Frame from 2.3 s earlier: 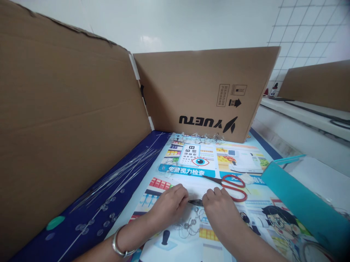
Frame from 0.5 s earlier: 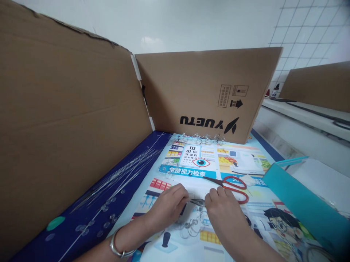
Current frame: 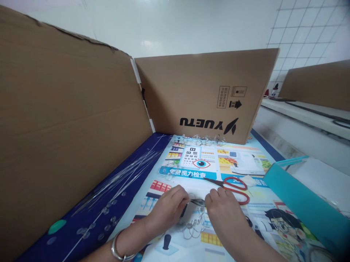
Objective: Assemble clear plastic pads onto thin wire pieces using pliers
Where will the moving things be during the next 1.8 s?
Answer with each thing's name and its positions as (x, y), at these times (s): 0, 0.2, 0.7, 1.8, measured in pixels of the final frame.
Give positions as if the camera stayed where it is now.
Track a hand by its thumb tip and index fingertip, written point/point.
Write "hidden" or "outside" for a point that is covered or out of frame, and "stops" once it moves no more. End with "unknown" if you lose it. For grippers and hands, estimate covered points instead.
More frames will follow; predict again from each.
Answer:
pliers with yellow and black handles: (202, 203) (203, 203) (203, 204) (206, 192)
left hand: (154, 197)/(155, 202) (154, 197)/(156, 202) (155, 198)/(156, 203) (151, 190)/(149, 195)
right hand: (184, 203)/(180, 201) (185, 204)/(180, 202) (185, 203)/(180, 202) (180, 194)/(173, 190)

